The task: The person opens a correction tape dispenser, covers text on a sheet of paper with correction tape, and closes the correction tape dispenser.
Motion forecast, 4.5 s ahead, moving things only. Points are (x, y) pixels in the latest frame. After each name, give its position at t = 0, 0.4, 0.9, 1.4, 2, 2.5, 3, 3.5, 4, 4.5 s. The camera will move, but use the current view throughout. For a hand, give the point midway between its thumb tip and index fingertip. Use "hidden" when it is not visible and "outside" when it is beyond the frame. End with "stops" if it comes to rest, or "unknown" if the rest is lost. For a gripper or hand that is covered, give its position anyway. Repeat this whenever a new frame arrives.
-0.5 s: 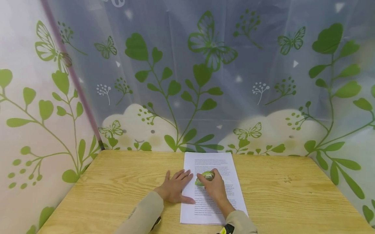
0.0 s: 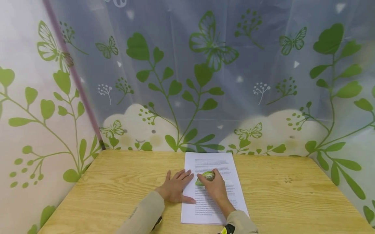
green correction tape dispenser: (206, 177) (206, 176) (206, 176) (206, 176) (208, 176) (210, 176) (214, 176) (216, 176) (219, 177) (221, 177)
right hand: (202, 171) (202, 172) (201, 172) (202, 172) (204, 172) (206, 172) (209, 173) (212, 173) (215, 174) (217, 174)

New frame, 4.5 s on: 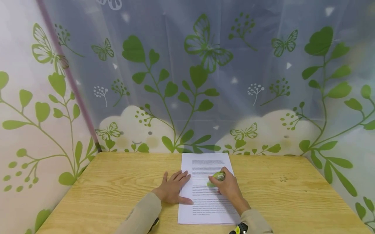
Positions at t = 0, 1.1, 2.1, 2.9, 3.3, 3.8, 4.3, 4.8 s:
green correction tape dispenser: (217, 177) (223, 178) (227, 178) (231, 178) (233, 178) (236, 178) (238, 178) (240, 178)
right hand: (213, 174) (218, 175) (221, 174) (225, 175) (227, 175) (230, 174) (231, 174) (233, 175)

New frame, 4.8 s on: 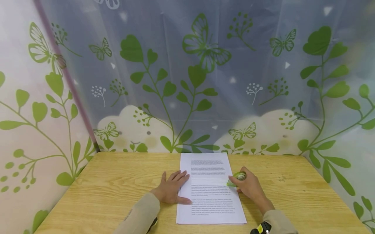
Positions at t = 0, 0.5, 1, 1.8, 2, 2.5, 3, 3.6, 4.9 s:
right hand: (232, 174) (232, 175) (234, 174) (236, 169) (234, 170) (232, 171) (231, 172) (233, 173) (238, 169)

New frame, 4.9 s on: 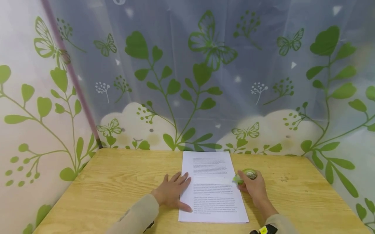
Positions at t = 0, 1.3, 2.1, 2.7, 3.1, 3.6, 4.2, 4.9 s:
green correction tape dispenser: (247, 175) (205, 176) (203, 176) (206, 176) (207, 177) (209, 177) (213, 177) (216, 177)
right hand: (240, 168) (200, 171) (199, 172) (202, 172) (203, 172) (204, 172) (208, 173) (211, 173)

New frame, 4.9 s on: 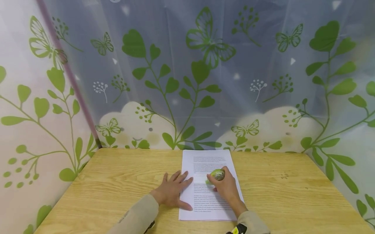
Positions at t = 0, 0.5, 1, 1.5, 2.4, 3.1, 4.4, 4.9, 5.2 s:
green correction tape dispenser: (216, 175) (219, 175) (223, 176) (225, 176) (229, 176) (232, 176) (238, 177) (240, 177) (243, 177)
right hand: (211, 172) (214, 172) (217, 172) (219, 173) (223, 172) (226, 173) (231, 173) (234, 173) (235, 173)

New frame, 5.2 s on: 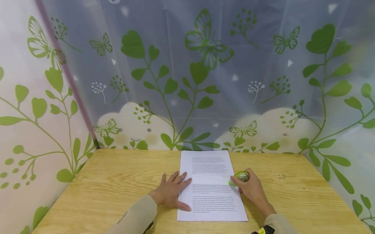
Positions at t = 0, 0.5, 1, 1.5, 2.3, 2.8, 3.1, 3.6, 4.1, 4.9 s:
green correction tape dispenser: (241, 177) (245, 177) (248, 174) (221, 173) (205, 177) (204, 177) (204, 177) (203, 177) (203, 177) (208, 177)
right hand: (233, 174) (238, 170) (244, 166) (216, 166) (200, 171) (200, 171) (200, 172) (199, 172) (199, 173) (204, 173)

